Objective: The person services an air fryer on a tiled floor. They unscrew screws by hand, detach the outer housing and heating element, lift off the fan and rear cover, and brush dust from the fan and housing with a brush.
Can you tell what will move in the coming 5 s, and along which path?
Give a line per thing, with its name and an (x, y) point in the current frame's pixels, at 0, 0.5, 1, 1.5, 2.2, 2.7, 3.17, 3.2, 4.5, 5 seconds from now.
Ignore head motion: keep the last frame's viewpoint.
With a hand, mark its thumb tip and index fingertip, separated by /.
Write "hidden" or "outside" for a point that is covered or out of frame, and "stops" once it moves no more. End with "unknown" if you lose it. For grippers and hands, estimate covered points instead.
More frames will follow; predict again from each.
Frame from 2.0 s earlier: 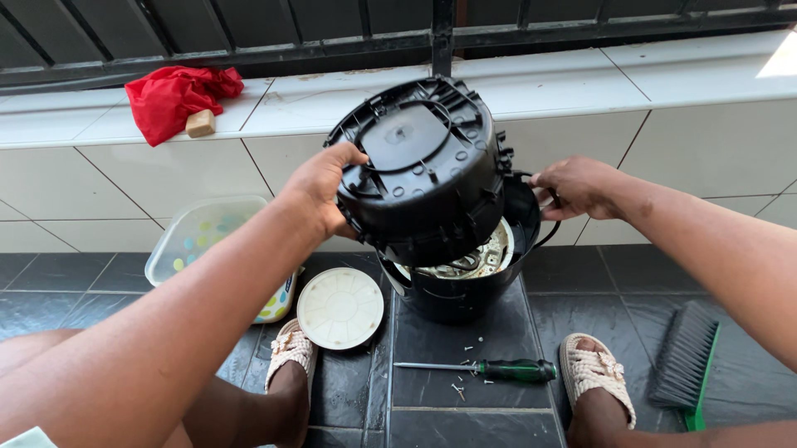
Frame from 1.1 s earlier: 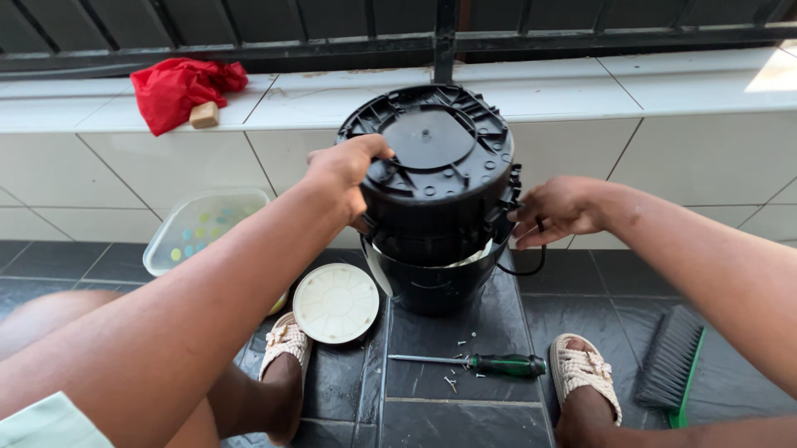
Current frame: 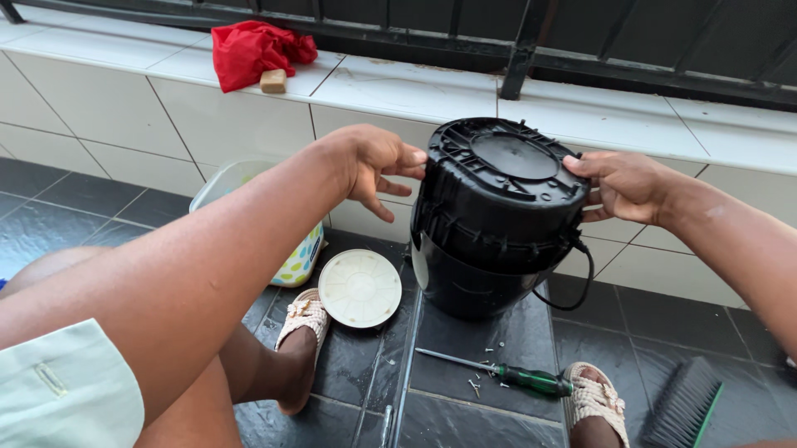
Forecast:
black ribbed air fryer base housing: (504, 189) (515, 182) (515, 183) (520, 183) (523, 181) (527, 181) (521, 186) (523, 186) (513, 201) (528, 206)
glossy black air fryer body: (479, 281) (479, 281) (479, 281) (479, 281) (479, 281) (479, 281) (484, 291) (485, 292) (479, 292) (500, 295)
left hand: (421, 155)/(430, 163) (413, 198)/(420, 200) (417, 221)/(429, 214) (423, 257)/(430, 229) (424, 242)/(425, 223) (428, 244)/(429, 234) (431, 257)/(435, 244) (431, 258)/(435, 243) (427, 252)/(423, 245) (461, 275)/(455, 268)
right hand: (566, 155)/(558, 173) (581, 141)/(562, 138) (582, 139)/(562, 133) (587, 139)/(566, 132) (593, 136)/(569, 132) (594, 139)/(573, 133) (589, 142)/(575, 131) (590, 142)/(576, 132) (604, 194)/(582, 189) (592, 245)/(593, 237)

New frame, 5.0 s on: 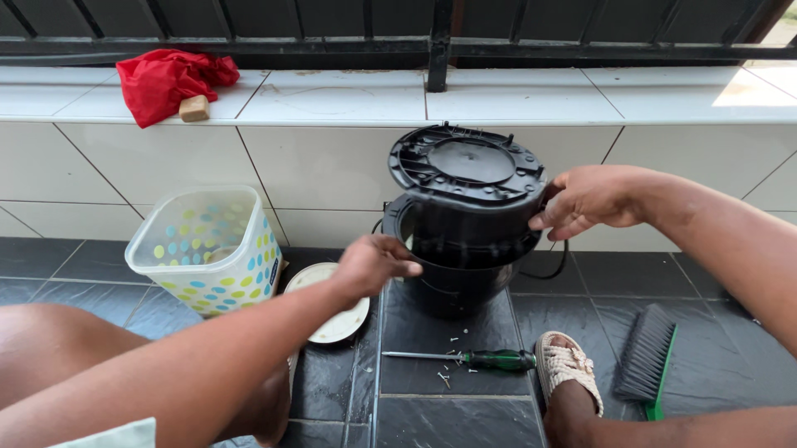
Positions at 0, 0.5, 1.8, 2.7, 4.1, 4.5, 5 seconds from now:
black ribbed air fryer base housing: (470, 193) (487, 190) (513, 195) (498, 197) (495, 199) (488, 202) (457, 209)
glossy black air fryer body: (456, 284) (462, 279) (483, 280) (460, 287) (462, 288) (459, 291) (443, 297)
left hand: (416, 271)/(411, 265) (431, 280)/(437, 267) (457, 240)/(443, 202) (418, 239)/(405, 210) (420, 170)/(423, 199) (434, 170)/(419, 195) (404, 161)/(413, 188)
right hand: (532, 220)/(534, 213) (541, 196)/(539, 201) (565, 165)/(559, 174) (551, 155)/(542, 172) (526, 158)/(523, 182) (524, 155)/(517, 184) (532, 155)/(536, 186)

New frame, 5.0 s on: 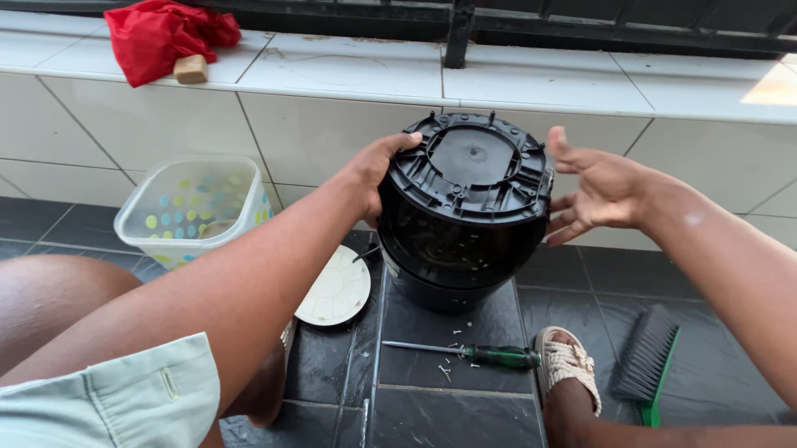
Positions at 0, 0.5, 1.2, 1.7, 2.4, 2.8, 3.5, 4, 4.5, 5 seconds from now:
black ribbed air fryer base housing: (467, 193) (463, 195) (460, 187) (465, 185) (455, 175) (454, 177) (457, 183) (456, 180) (451, 180) (447, 178)
black power cord: hidden hidden hidden hidden (540, 279) (540, 279) (540, 279) (540, 279) (540, 279) (510, 265)
left hand: (415, 138)/(422, 168) (377, 107)/(383, 155) (391, 117)/(351, 145) (452, 206)/(419, 181) (385, 164)/(394, 199) (362, 169)/(395, 194) (370, 175)/(398, 207) (374, 175)/(395, 196) (361, 144)/(346, 179) (409, 148)/(369, 139)
right hand: (553, 140)/(551, 173) (558, 156)/(538, 182) (543, 169)/(536, 200) (536, 170)/(527, 193) (527, 156)/(529, 139) (453, 121)/(477, 169) (461, 83)/(486, 126) (492, 100)/(519, 135) (511, 158)/(512, 133) (502, 140)/(498, 120)

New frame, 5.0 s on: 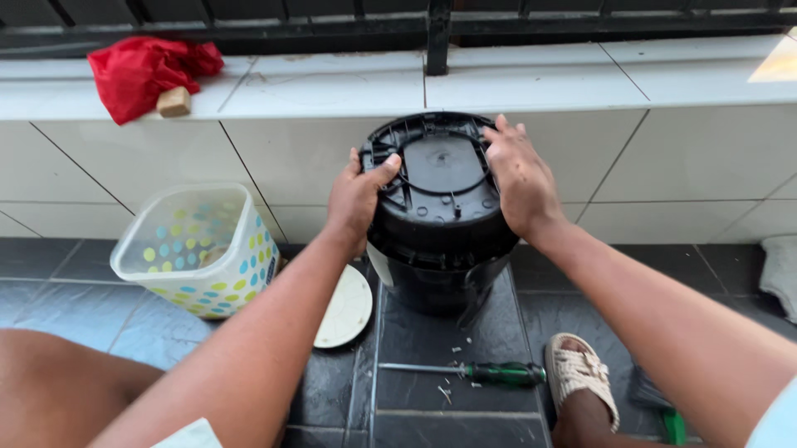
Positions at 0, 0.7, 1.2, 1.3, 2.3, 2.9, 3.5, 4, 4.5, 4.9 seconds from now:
black power cord: (497, 283) (480, 267) (527, 277) (532, 284) (537, 286) (533, 272) (528, 279) (527, 263) (522, 246) (511, 263)
left hand: (394, 160)/(357, 153) (396, 149)/(357, 139) (398, 149)/(362, 139) (399, 147)/(359, 136) (400, 149)/(362, 137) (400, 150)/(364, 138) (399, 149)/(365, 135) (398, 150)/(363, 136) (397, 148)/(365, 136) (399, 147)/(368, 132)
right hand: (490, 144)/(486, 123) (463, 287)/(495, 273) (523, 258)/(521, 240) (520, 265)/(520, 233) (499, 246)/(515, 236) (522, 266)/(523, 251) (511, 244)/(518, 244) (531, 233)/(525, 229) (533, 223)/(529, 220) (524, 232)/(539, 226)

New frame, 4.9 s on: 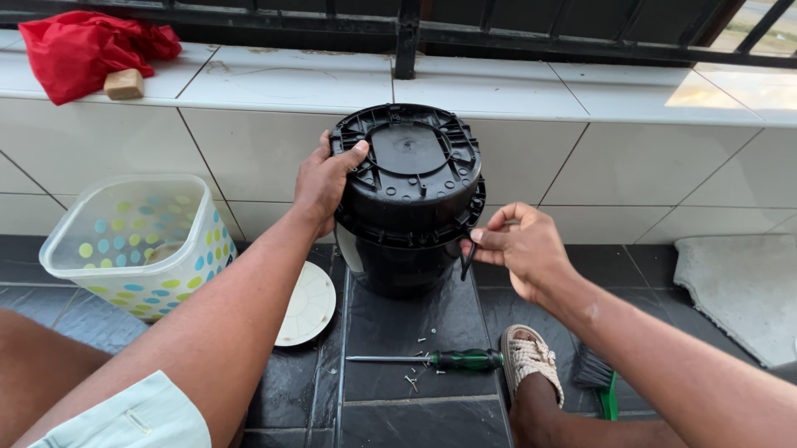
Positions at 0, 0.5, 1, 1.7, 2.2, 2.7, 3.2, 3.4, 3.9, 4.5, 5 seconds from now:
black ribbed air fryer base housing: (407, 173) (411, 173) (410, 171) (429, 181) (407, 177) (413, 174) (410, 173) (411, 172) (413, 171) (416, 182) (416, 182)
glossy black air fryer body: (401, 265) (401, 265) (411, 262) (424, 273) (410, 269) stops
black power cord: (468, 259) (478, 261) (340, 276) (340, 276) (340, 276) (340, 276) (340, 276) (352, 282) (338, 271) stops
left hand: (363, 145)/(332, 130) (366, 145)/(333, 131) (375, 148)/(296, 177) (398, 154)/(321, 148) (368, 157)/(323, 146) (373, 152)/(335, 139) (376, 172)/(323, 158) (368, 227)/(356, 255) (365, 240)/(348, 249) (362, 229)/(342, 251) (428, 301)/(384, 304)
right hand: (480, 230)/(494, 224) (475, 238)/(486, 232) (486, 147)/(477, 138) (493, 164)/(495, 143) (431, 164)/(436, 134) (433, 134)/(442, 90) (427, 162)/(433, 129) (416, 182)/(419, 149) (413, 182)/(418, 147) (442, 168)/(444, 136) (449, 331)/(451, 310)

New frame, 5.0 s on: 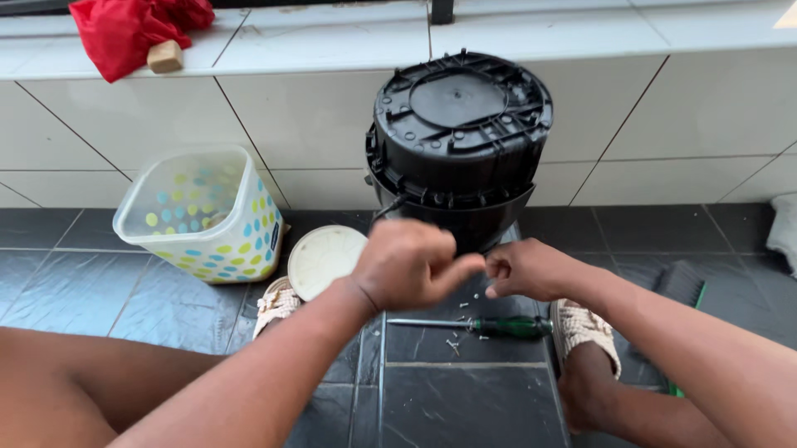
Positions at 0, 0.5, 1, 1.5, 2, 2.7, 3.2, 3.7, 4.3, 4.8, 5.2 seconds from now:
black ribbed air fryer base housing: (460, 128) (460, 128) (460, 128) (460, 128) (460, 128) (460, 128) (460, 128) (460, 128) (462, 130) (412, 121) (391, 120)
glossy black air fryer body: (458, 221) (458, 221) (458, 221) (458, 221) (458, 221) (458, 221) (458, 221) (458, 221) (454, 232) (442, 210) (443, 204)
green-handled screwdriver: (481, 325) (475, 322) (531, 299) (555, 300) (553, 309) (524, 296) (516, 295) (489, 300) (491, 309) stops
small silver screw: hidden hidden hidden (455, 309) (432, 290) (429, 272) hidden hidden hidden hidden hidden
left hand: (473, 266)/(426, 269) (420, 292)/(395, 292) (449, 310)/(445, 296) (455, 303)/(449, 300) (427, 286)/(434, 286) (420, 271)/(426, 269) (413, 280)/(414, 280) (416, 289)/(407, 293) (416, 142)/(365, 150) (347, 156)/(365, 167) (329, 154)/(320, 114)
right hand: (495, 297)/(497, 275) (517, 332)/(507, 310) (575, 314)/(566, 291) (590, 323)/(587, 297) (588, 330)/(587, 304) (562, 318)/(555, 291) (552, 318)/(545, 291) (520, 322)/(515, 300) (538, 193)/(506, 231) (511, 184)/(491, 219) (507, 176)/(479, 198)

